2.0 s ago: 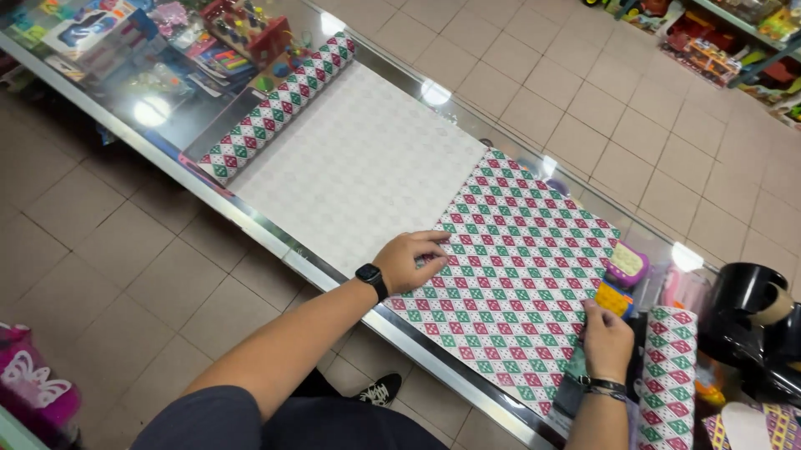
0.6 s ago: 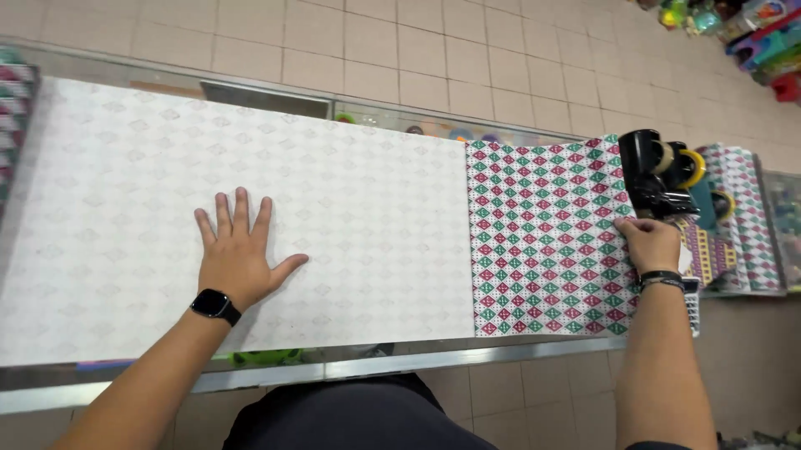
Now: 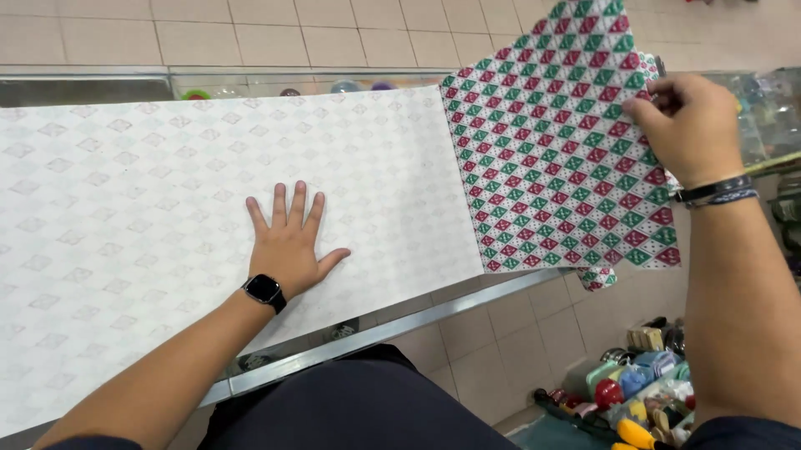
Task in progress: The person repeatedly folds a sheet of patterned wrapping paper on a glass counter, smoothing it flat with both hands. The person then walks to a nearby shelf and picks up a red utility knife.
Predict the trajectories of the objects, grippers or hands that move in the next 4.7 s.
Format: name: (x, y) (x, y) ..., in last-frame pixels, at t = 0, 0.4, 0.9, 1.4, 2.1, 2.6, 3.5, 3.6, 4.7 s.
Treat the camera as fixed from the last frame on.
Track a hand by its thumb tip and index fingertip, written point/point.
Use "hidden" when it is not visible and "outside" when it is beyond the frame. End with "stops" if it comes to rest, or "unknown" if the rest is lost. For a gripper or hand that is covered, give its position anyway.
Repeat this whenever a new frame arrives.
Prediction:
diamond-patterned wrapping paper sheet: (513, 181) (478, 176) (424, 189) (429, 197) (444, 190) (454, 196) (429, 194) (435, 192) (434, 185)
left hand: (349, 252)/(320, 194) (406, 233)/(382, 187) (381, 216)/(374, 175) (380, 215)/(376, 183) (395, 220)/(377, 175) (396, 229)/(379, 183) (392, 225)/(376, 182) (397, 225)/(379, 183) (421, 206)/(401, 164)
right hand: (629, 102)/(646, 103) (509, 121)/(510, 111) (398, 221)/(403, 207) (572, 266)/(566, 258) (559, 256)/(552, 255) (558, 241)/(553, 240) (552, 253)/(546, 243) (482, 274)/(476, 269) (390, 302)/(403, 258)

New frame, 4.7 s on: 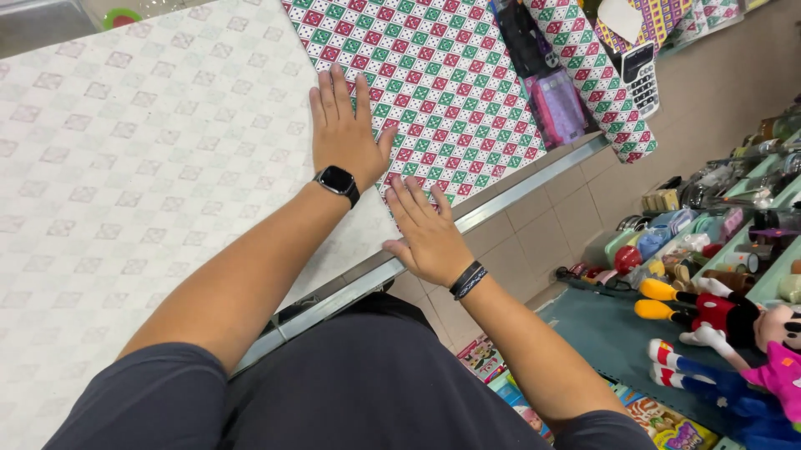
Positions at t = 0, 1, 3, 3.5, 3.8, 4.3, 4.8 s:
diamond-patterned wrapping paper sheet: (407, 94) (408, 83) (410, 82) (404, 82) (413, 85) (429, 92) (427, 93)
left hand: (396, 123)/(360, 73) (401, 60)/(364, 4) outside unknown
right hand: (382, 242)/(387, 191) (371, 170)/(388, 121) (502, 173)/(524, 101) (527, 225)/(536, 148) (552, 216)/(548, 172) (512, 163)/(507, 155) (396, 215)/(382, 192)

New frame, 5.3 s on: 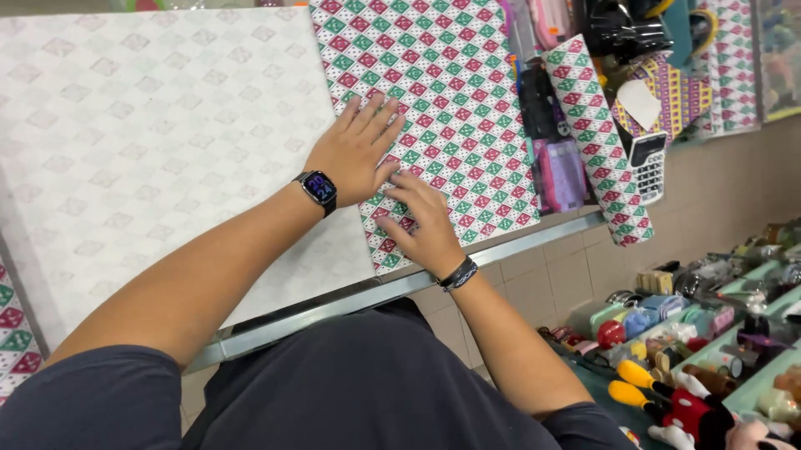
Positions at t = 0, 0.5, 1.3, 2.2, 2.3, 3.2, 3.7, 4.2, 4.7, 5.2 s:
diamond-patterned wrapping paper sheet: (419, 125) (416, 127) (408, 117) (427, 124) (431, 129) (438, 148) (417, 142) (423, 140) (452, 128) (437, 150)
diamond-patterned wrapping paper roll: (15, 337) (15, 337) (15, 337) (15, 337) (15, 337) (15, 337) (15, 337) outside outside outside
left hand: (400, 164)/(403, 116) (409, 167)/(408, 135) (509, 110)/(509, 73) outside outside (480, 42)/(479, 36) (263, 149)/(247, 133) (132, 189)/(92, 171) (63, 191)/(16, 167) (73, 175)/outside
right hand: (376, 220)/(384, 191) (447, 142)/(492, 108) (476, 163)/(515, 123) (499, 260)/(520, 207) (501, 256)/(516, 215) (545, 235)/(540, 232) (533, 107)/(522, 121) (515, 99)/(529, 102) (527, 96)/(541, 106) (522, 90)/(538, 97)

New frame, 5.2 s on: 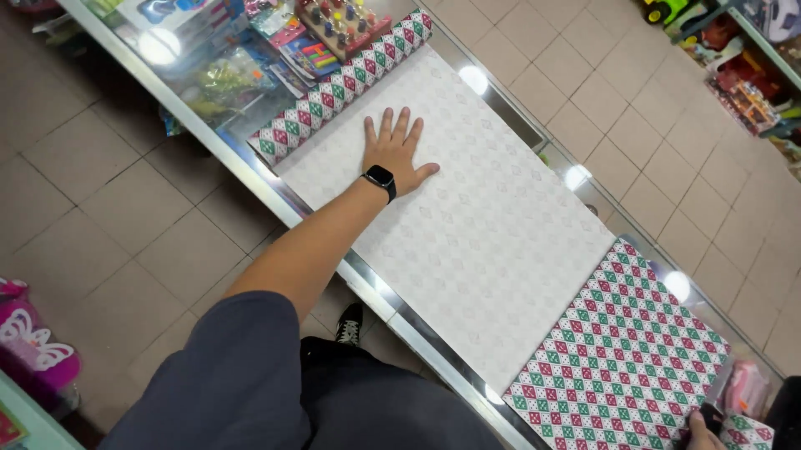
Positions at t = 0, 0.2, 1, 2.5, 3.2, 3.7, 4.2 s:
diamond-patterned wrapping paper sheet: (601, 356) (598, 353) (630, 362) (538, 273) (550, 280) (548, 280) (556, 286)
left hand: (437, 165)/(419, 119) (437, 166)/(414, 121) (444, 174)/(423, 127) (503, 232)/(520, 212) (512, 256)/(525, 224) (507, 240)/(533, 223) (517, 245)/(539, 229)
right hand: (680, 394)/(686, 413) (681, 406)/(685, 418) (771, 413)/(758, 427) (593, 376)/(588, 369) outside outside outside

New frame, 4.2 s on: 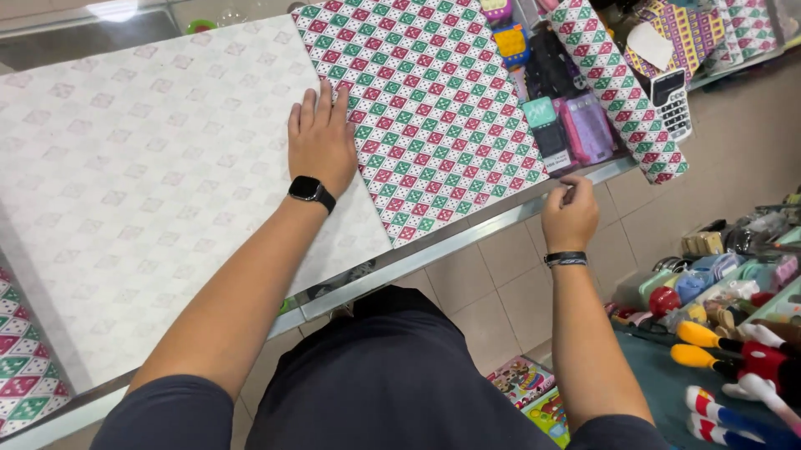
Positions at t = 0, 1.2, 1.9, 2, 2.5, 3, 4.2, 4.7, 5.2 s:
diamond-patterned wrapping paper sheet: (413, 106) (411, 113) (394, 121) (393, 124) (397, 134) (402, 130) (402, 114) (399, 111) (399, 106)
left hand: (352, 123)/(345, 87) (396, 126)/(352, 81) (406, 136)/(354, 86) (408, 137)/(354, 86) (393, 129)/(348, 89) (398, 116)/(345, 75) (434, 153)/(411, 105) (461, 137)/(470, 112) (489, 108)/(508, 95)
right hand: (558, 189)/(556, 180) (394, 235)/(372, 207) (453, 100)/(459, 40) (461, 92)/(459, 34) (504, 151)/(491, 110) (547, 216)/(534, 175) (472, 106)/(495, 52) (475, 109)/(477, 71) (490, 125)/(511, 88)

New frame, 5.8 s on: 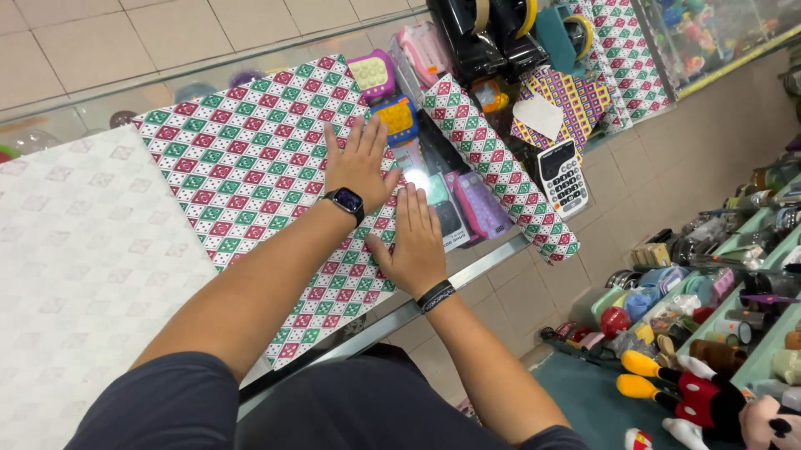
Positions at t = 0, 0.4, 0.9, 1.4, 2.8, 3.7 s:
diamond-patterned wrapping paper sheet: (269, 200) (267, 198) (294, 200) (297, 192) (302, 202) (281, 199)
left hand: (402, 169)/(386, 126) (378, 109)/(365, 75) unknown
right hand: (371, 236)/(401, 192) (390, 282)/(422, 226) (407, 305)/(437, 252) (422, 297)/(440, 251) (283, 264)/(310, 216) (355, 269)/(392, 191)

